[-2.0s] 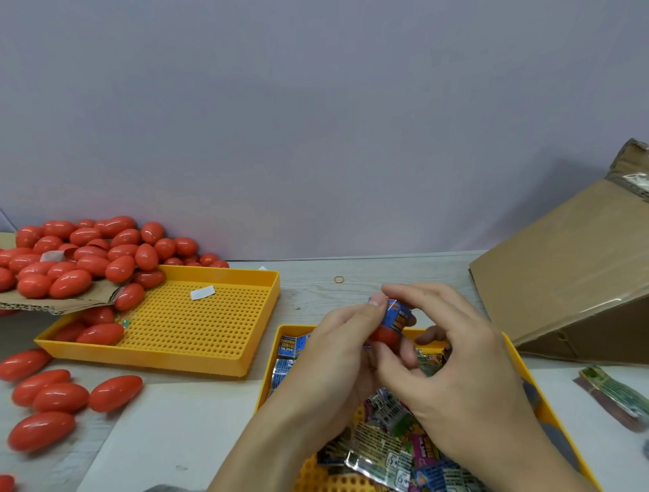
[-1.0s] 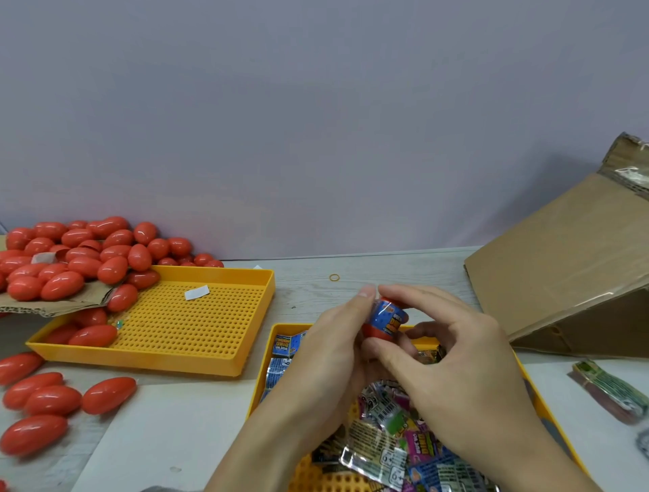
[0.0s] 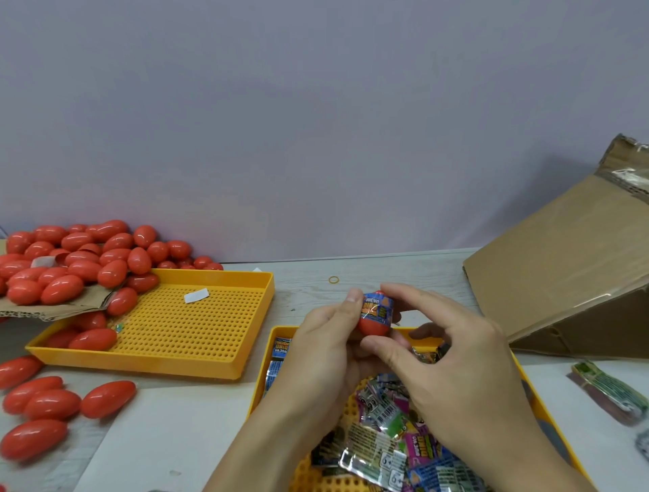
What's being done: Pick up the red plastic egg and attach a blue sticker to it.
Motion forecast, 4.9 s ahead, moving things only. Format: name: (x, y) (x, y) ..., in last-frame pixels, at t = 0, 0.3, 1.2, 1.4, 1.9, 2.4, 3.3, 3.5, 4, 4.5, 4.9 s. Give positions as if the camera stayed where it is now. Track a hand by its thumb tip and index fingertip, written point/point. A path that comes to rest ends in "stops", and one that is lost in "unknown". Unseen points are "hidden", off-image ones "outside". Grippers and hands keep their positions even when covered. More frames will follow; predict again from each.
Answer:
red plastic egg: (376, 314) (378, 314) (382, 308) (381, 309) (384, 311) (387, 314) (390, 309) (423, 284) outside hidden hidden
blue sleeve sticker: (376, 308) (379, 308) (383, 302) (381, 305) (384, 308) (387, 311) (390, 305) (421, 272) outside hidden hidden
red plastic egg: (113, 274) (113, 274) (113, 274) (113, 274) (113, 274) (113, 274) (113, 274) (113, 274) (113, 274) (113, 274) (131, 266)
left hand: (358, 284)/(407, 307) (364, 288)/(403, 319) (382, 299)/(391, 298) (369, 305)/(393, 302) (378, 299)/(377, 299) (371, 303)/(401, 307) (375, 295)/(374, 297) (351, 292)/(364, 293) (353, 298)/(363, 297) (214, 277)/(231, 273) (128, 262)/(106, 242)
right hand: (358, 345)/(371, 285) (361, 346)/(372, 293) (376, 335)/(374, 286) (374, 336)/(376, 286) (368, 342)/(377, 287) (369, 341)/(380, 289) (379, 316)/(375, 303) (429, 281)/(414, 279) (497, 249)/(475, 255) (359, 369)/(343, 378) (354, 377)/(343, 384)

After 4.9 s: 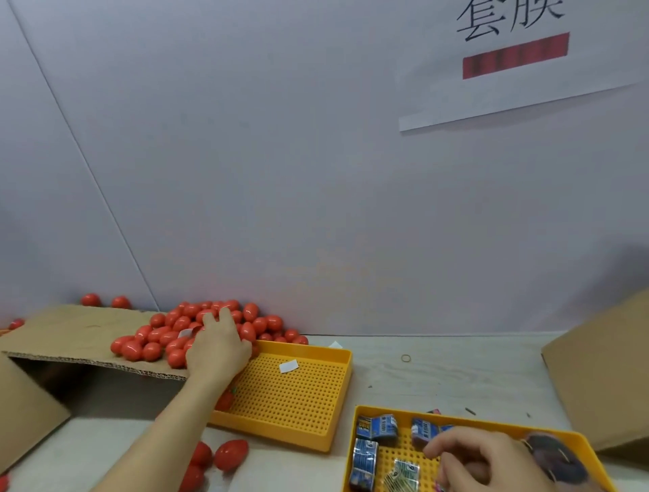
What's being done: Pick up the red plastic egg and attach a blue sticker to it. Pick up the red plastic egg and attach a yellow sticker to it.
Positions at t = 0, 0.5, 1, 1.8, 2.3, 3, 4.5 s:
red plastic egg: (247, 342) (272, 337) (376, 391) (404, 396) (413, 414) (396, 406) (400, 407)
yellow sleeve sticker: hidden hidden hidden (454, 469) (458, 422) (435, 424) (441, 420)
left hand: (243, 336)/(228, 319) (277, 335)/(277, 333) (386, 376)/(378, 376) (415, 384)/(408, 377) (425, 412)/(438, 401) (430, 403)/(433, 406) (442, 403)/(441, 407)
right hand: (433, 466)/(423, 472) (457, 428)/(443, 438) (431, 460)/(419, 472) (438, 438)/(438, 439) (457, 405)/(451, 408) (441, 425)/(434, 397) (444, 413)/(439, 412)

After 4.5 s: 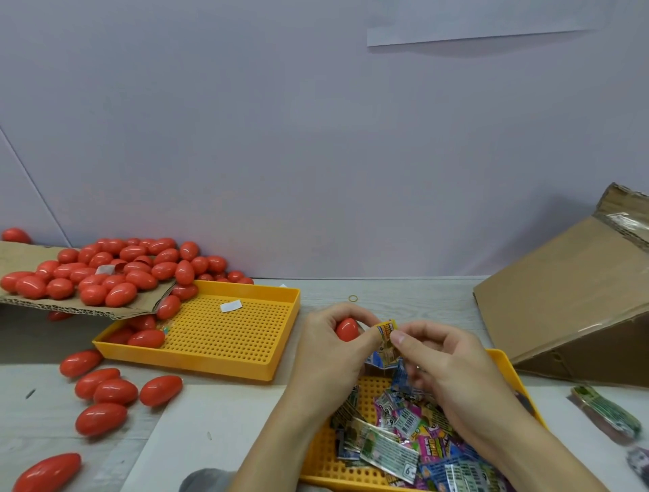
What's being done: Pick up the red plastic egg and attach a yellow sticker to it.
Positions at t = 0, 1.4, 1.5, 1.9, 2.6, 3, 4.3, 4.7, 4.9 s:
red plastic egg: (347, 330) (362, 301) (361, 304) (360, 305) (343, 309) (340, 315) (366, 337) (361, 328) (365, 330)
yellow sleeve sticker: (385, 340) (417, 321) (417, 322) (416, 322) (417, 322) (416, 322) (386, 331) (383, 323) (385, 319)
left hand: (387, 326)/(386, 327) (368, 311)/(363, 272) (371, 313)/(364, 277) (366, 306)/(364, 278) (340, 291)/(358, 294) (342, 293)/(359, 287) (359, 308)/(375, 330) (387, 326)/(378, 326) (392, 325)/(381, 324)
right hand: (389, 333)/(384, 334) (422, 311)/(419, 312) (421, 312)/(418, 313) (421, 311)/(417, 314) (420, 311)/(417, 316) (419, 312)/(416, 315) (390, 330)/(391, 331) (392, 330)/(389, 329) (398, 320)/(392, 326)

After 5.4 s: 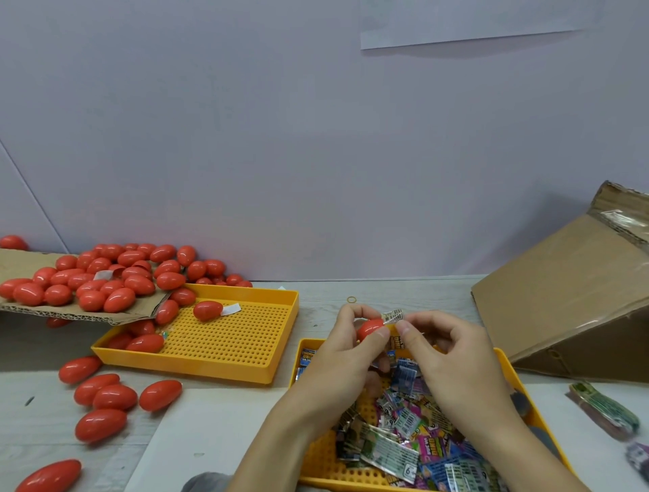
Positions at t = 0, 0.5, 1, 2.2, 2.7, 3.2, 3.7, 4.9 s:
red plastic egg: (371, 330) (380, 332) (377, 342) (378, 343) (377, 342) (368, 324) (381, 333) (383, 326)
yellow sleeve sticker: (392, 319) (393, 319) (391, 332) (391, 338) (388, 337) (383, 314) (393, 326) (381, 326)
left hand: (390, 330)/(387, 318) (399, 340)/(400, 314) (396, 350)/(399, 329) (398, 353)/(399, 327) (405, 347)/(406, 327) (393, 321)/(389, 310) (402, 330)/(395, 321) (402, 320)/(413, 332)
right hand: (399, 321)/(397, 324) (402, 320)/(400, 315) (397, 322)/(394, 328) (395, 320)/(386, 330) (390, 322)/(384, 331) (371, 344)/(383, 308) (377, 349)/(386, 314) (376, 348)/(379, 303)

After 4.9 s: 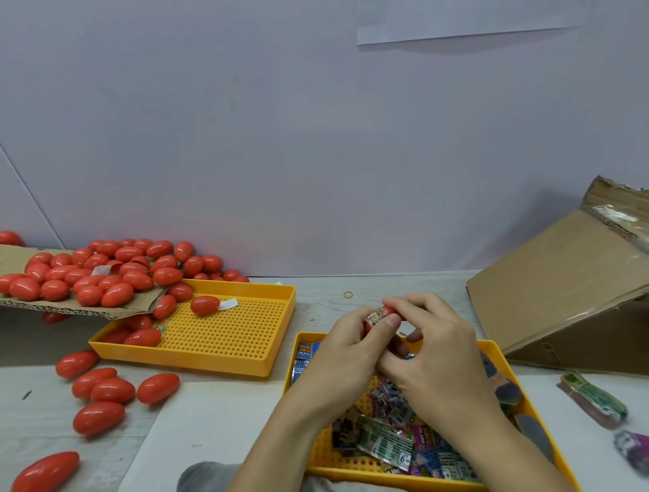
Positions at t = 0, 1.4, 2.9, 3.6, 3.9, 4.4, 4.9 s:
yellow sleeve sticker: (376, 319) (386, 322) (387, 311) stops
left hand: (398, 313)/(409, 325) (388, 299)/(407, 320) (383, 297)/(383, 306) (361, 306)/(389, 306) (366, 300)/(396, 310) (367, 305)/(399, 310) (386, 317)/(374, 296)
right hand: (371, 340)/(375, 296) (375, 332)/(373, 297) (379, 330)/(386, 288) (373, 333)/(380, 289) (374, 331)/(380, 288) (373, 332)/(380, 288) (375, 328)/(371, 297)

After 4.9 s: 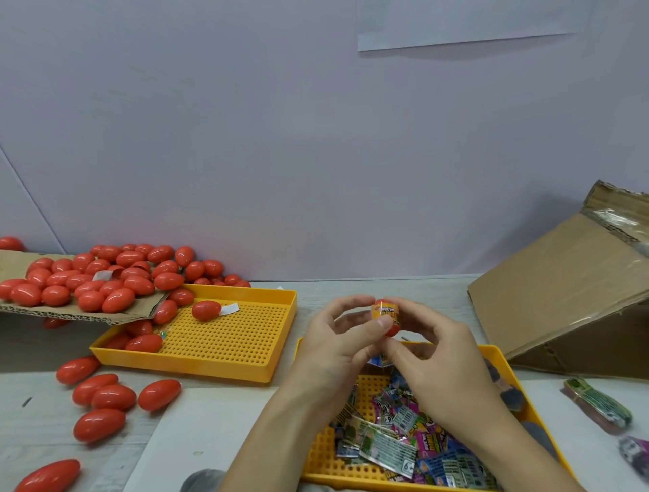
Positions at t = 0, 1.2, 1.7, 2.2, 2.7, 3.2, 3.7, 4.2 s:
red plastic egg: (385, 317) (410, 311) outside hidden hidden hidden hidden hidden
yellow sleeve sticker: (385, 313) (410, 310) outside hidden hidden hidden hidden hidden
red plastic egg: (206, 310) (206, 310) (206, 310) (206, 310) (217, 302) (324, 250) (360, 297) (360, 294)
left hand: (388, 322)/(375, 301) (365, 305)/(379, 315) (360, 305)/(379, 319) (264, 295)/(274, 301) (210, 308)/(215, 304) (328, 245)/(332, 234) (367, 308)/(359, 272) (359, 292)/(368, 286)
right hand: (377, 333)/(373, 303) (402, 314)/(393, 305) (558, 200)/(526, 226) (359, 324)/(345, 321) (377, 315)/(363, 311) (380, 302)/(366, 293) (372, 302)/(360, 278) (363, 299)/(360, 276)

